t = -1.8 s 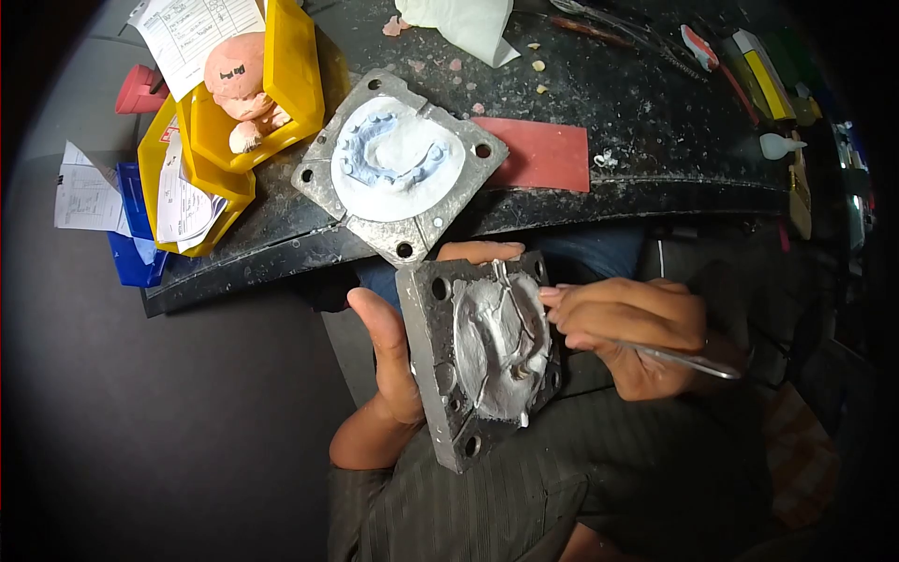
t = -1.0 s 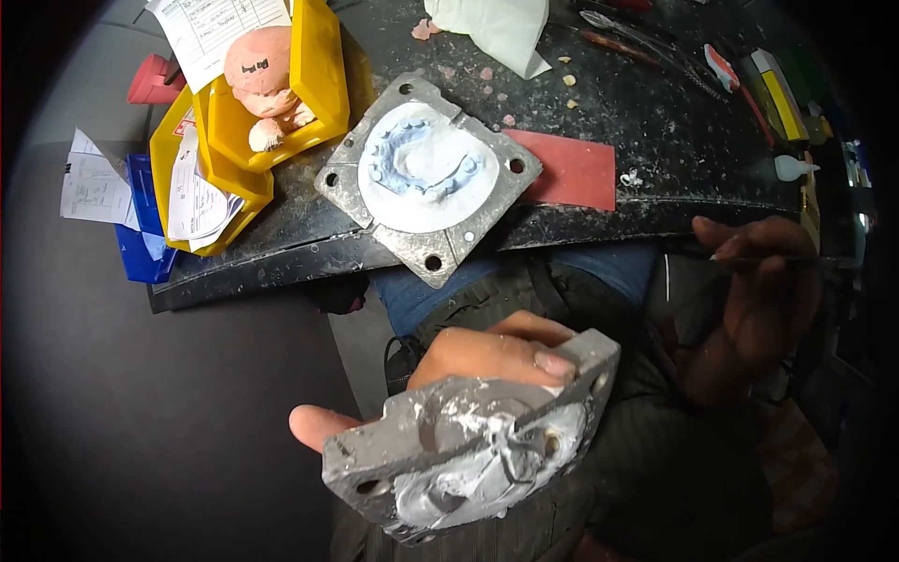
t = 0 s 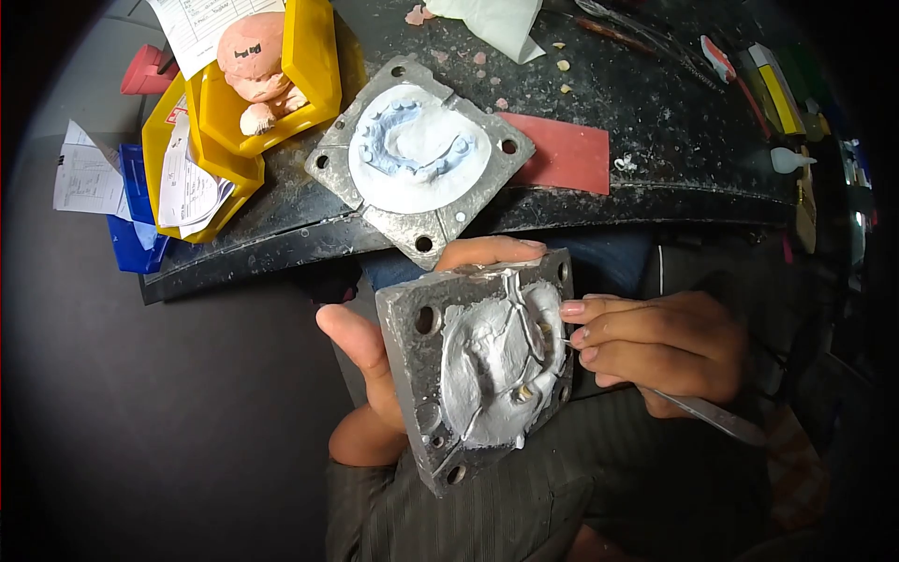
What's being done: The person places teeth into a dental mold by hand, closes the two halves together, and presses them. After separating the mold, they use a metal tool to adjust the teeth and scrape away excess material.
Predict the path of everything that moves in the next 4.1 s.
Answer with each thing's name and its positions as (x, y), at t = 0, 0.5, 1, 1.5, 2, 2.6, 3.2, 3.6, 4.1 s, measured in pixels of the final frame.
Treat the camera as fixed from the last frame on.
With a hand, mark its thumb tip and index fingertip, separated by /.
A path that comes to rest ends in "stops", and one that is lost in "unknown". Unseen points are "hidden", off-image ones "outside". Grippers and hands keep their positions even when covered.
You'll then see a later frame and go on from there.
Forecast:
metal flask half with white plaster mold and teeth: (482, 368) (487, 357) (490, 351) (482, 354) (478, 364) (476, 364) (482, 342) (483, 343) (461, 365)
slim metal carving tool: (677, 399) (659, 396) (674, 372) (664, 381) (739, 273) (602, 334) (676, 404) (681, 383) (770, 184)
left hand: (289, 312)/(521, 255) (292, 322)/(521, 248) (291, 321)/(519, 243) (288, 313)/(513, 244) (291, 312)/(518, 247) (306, 273)/(527, 263) (332, 245)/(546, 260) (316, 254)/(529, 242) (270, 285)/(519, 233)
right hand: (598, 383)/(597, 353) (588, 351)/(594, 342) (600, 345)/(587, 339) (589, 341)/(580, 336) (714, 295)/(692, 267) (678, 377)/(658, 323) (598, 363)/(605, 355) (598, 349)/(599, 350) (744, 169)/(721, 165)

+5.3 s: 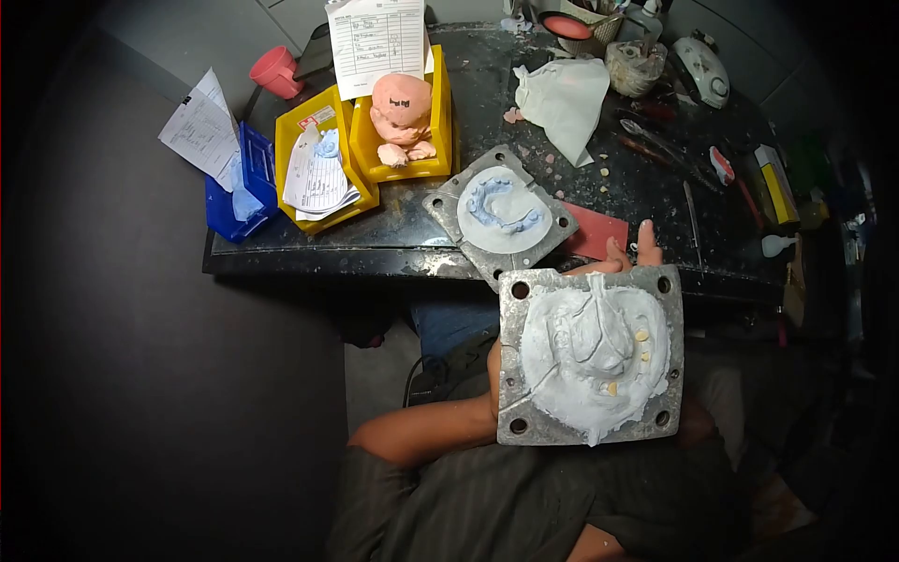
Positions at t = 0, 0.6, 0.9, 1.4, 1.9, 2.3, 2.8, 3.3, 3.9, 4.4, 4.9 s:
metal flask half with white plaster mold and teeth: (590, 355) (657, 350) (700, 256) (544, 198) (462, 200) (465, 206) (499, 199) stops
metal flask half with blue dental cast: (500, 215) (500, 215) (500, 215) (500, 215) (478, 221) (460, 226) (491, 196) (483, 198) (491, 240) stops
left hand: (568, 386)/(554, 293) (633, 369)/(605, 276) (464, 288)/(441, 251) (486, 274)/(405, 196) (416, 257)/(411, 214) (416, 257)/(415, 217) (458, 253)/(453, 217) (441, 246)/(445, 215) stops
right hand: (625, 319)/(612, 240) (719, 431)/(682, 217) (786, 282)/(661, 189) (547, 295)/(546, 118) (487, 256)/(439, 138) (494, 261)/(440, 147) (528, 261)/(484, 145) (524, 259)/(484, 150) (528, 255)/(490, 151) stops

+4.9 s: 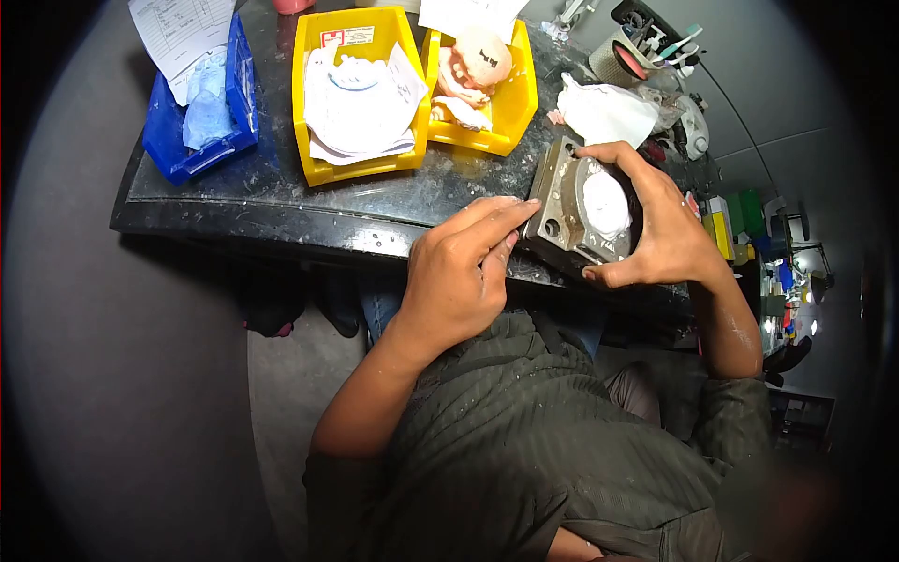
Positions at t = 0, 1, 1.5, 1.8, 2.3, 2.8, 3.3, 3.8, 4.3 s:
metal flask half with white plaster mold and teeth: (587, 205) (589, 204) (590, 207) (591, 209) (595, 212) (593, 211) (635, 291) (668, 265) (675, 303)
metal flask half with blue dental cast: (532, 239) (534, 243) (542, 251) (543, 251) (559, 259) (557, 261) (620, 246) (636, 316) (654, 234)
left hand: (507, 238)/(530, 205) (510, 237)/(532, 205) (519, 240)/(534, 207) (514, 244)/(535, 205) (565, 179)/(535, 181) (587, 192)/(541, 210) (604, 322)/(597, 198) (590, 339)/(644, 245) (666, 338)/(632, 199)
right hand: (599, 264)/(590, 158) (596, 265)/(589, 156) (592, 270)/(590, 158) (589, 272)/(590, 156) (640, 203)/(624, 214) (622, 218)/(593, 220) (641, 325)/(688, 232) (660, 362)/(713, 286) (699, 316)/(706, 221)

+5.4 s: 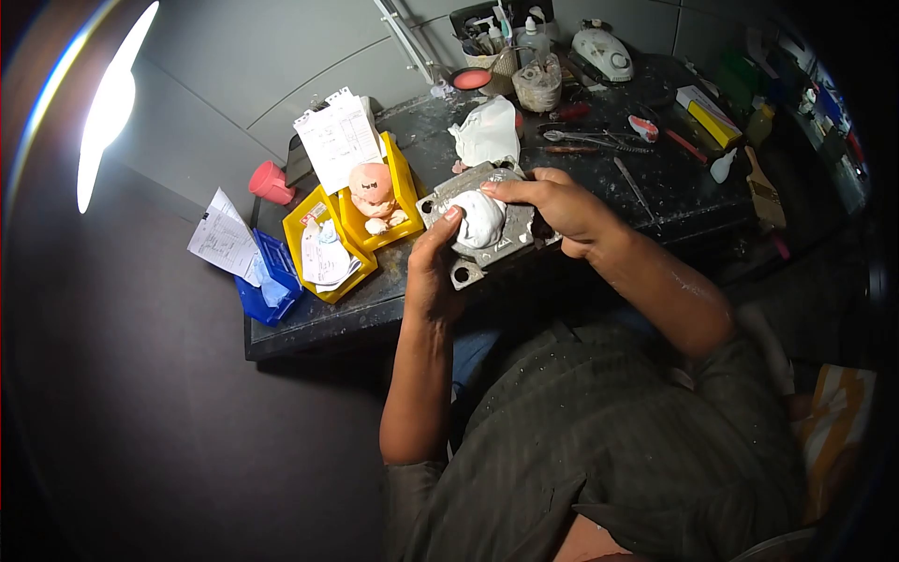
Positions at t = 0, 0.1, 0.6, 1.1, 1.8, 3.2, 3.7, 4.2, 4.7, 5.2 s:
metal flask half with white plaster mold and teeth: (485, 221) (484, 219) (485, 209) (463, 216) (483, 216) (591, 137) (632, 157) (632, 176) (625, 172) (644, 170)
metal flask half with blue dental cast: (510, 257) (508, 258) (508, 249) (485, 270) (481, 272) (494, 237) (483, 234) (483, 229) (474, 228) (482, 233)
left hand: (449, 209)/(477, 197) (450, 207)/(475, 195) (448, 196)/(472, 186) (441, 220)/(472, 186) (430, 214)/(474, 177) (431, 216)/(508, 183) (414, 232)/(473, 183) (445, 253)/(449, 197) (521, 289)/(411, 213) (485, 282)/(428, 208)
right hand: (486, 187)/(476, 194) (482, 186)/(473, 194) (488, 175)/(478, 187) (481, 193)/(503, 180) (502, 266)/(455, 164) (638, 113)/(562, 104) (676, 135)/(614, 123) (669, 148)/(626, 138) (663, 147)/(630, 138) (673, 137)/(651, 134)

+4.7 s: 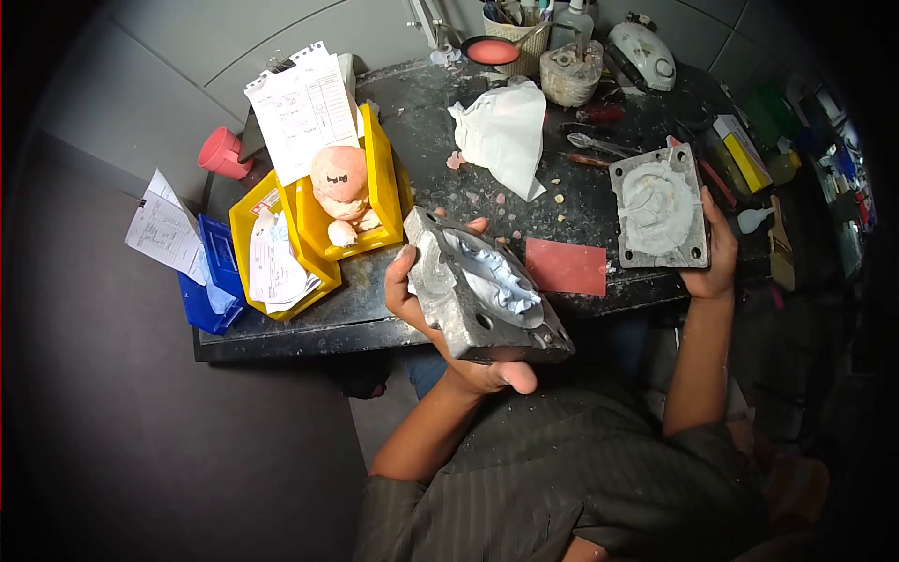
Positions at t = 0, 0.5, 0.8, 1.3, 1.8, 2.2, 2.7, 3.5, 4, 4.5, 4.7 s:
metal flask half with white plaster mold and teeth: (659, 208) (678, 210) (683, 217) (683, 222) (686, 220) (700, 218) stops
metal flask half with blue dental cast: (486, 291) (495, 299) (506, 293) (506, 322) (521, 311) (534, 318) (524, 318) (502, 316) (488, 303) (594, 351) (624, 328)
left hand: (543, 399)/(392, 242) (503, 403)/(416, 232) (524, 383)/(416, 237) (583, 403)/(426, 298) (583, 389)/(442, 281) (572, 411)/(447, 280) (581, 425)/(452, 282) (449, 406)/(432, 241) (384, 322)/(472, 222) (441, 284)/(560, 255) (455, 299)/(593, 262)
right hand: (710, 194)/(673, 168) (722, 183)/(696, 170) (728, 192)/(706, 194) (719, 204)/(712, 202) (690, 200)/(705, 182) (611, 336)/(610, 315) (587, 344)/(591, 332) (742, 256)/(700, 291) (696, 289)/(701, 228) (611, 407)/(659, 277) (621, 393)/(696, 276)

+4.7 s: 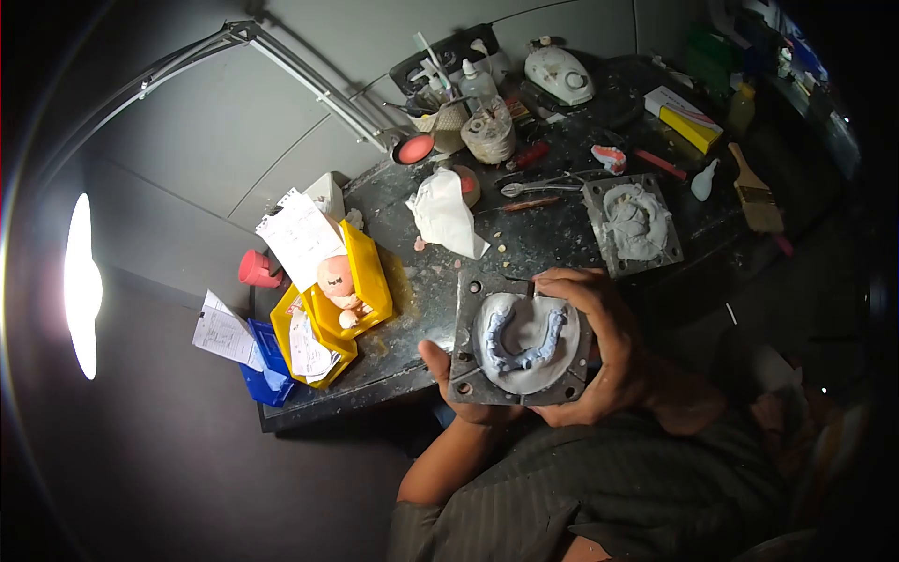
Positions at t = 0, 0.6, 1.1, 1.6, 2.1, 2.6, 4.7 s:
metal flask half with white plaster mold and teeth: (632, 222) (627, 220) (621, 225) (592, 252) (583, 252) stops
metal flask half with blue dental cast: (521, 341) (424, 334) (422, 327) (420, 341) (420, 346) (413, 343) (380, 389)
left hand: (404, 348)/(483, 300) (345, 345)/(378, 299) (344, 326)/(378, 288) (337, 339)/(371, 295) (336, 344)/(368, 300) (335, 334)/(393, 289) (333, 355)/(324, 357)
right hand: (543, 395)/(547, 283) (606, 254)/(660, 179) (616, 269)/(629, 172) (605, 295)/(581, 201) (519, 232)/(506, 215) (499, 201)/(503, 194) (653, 197)/(647, 181)

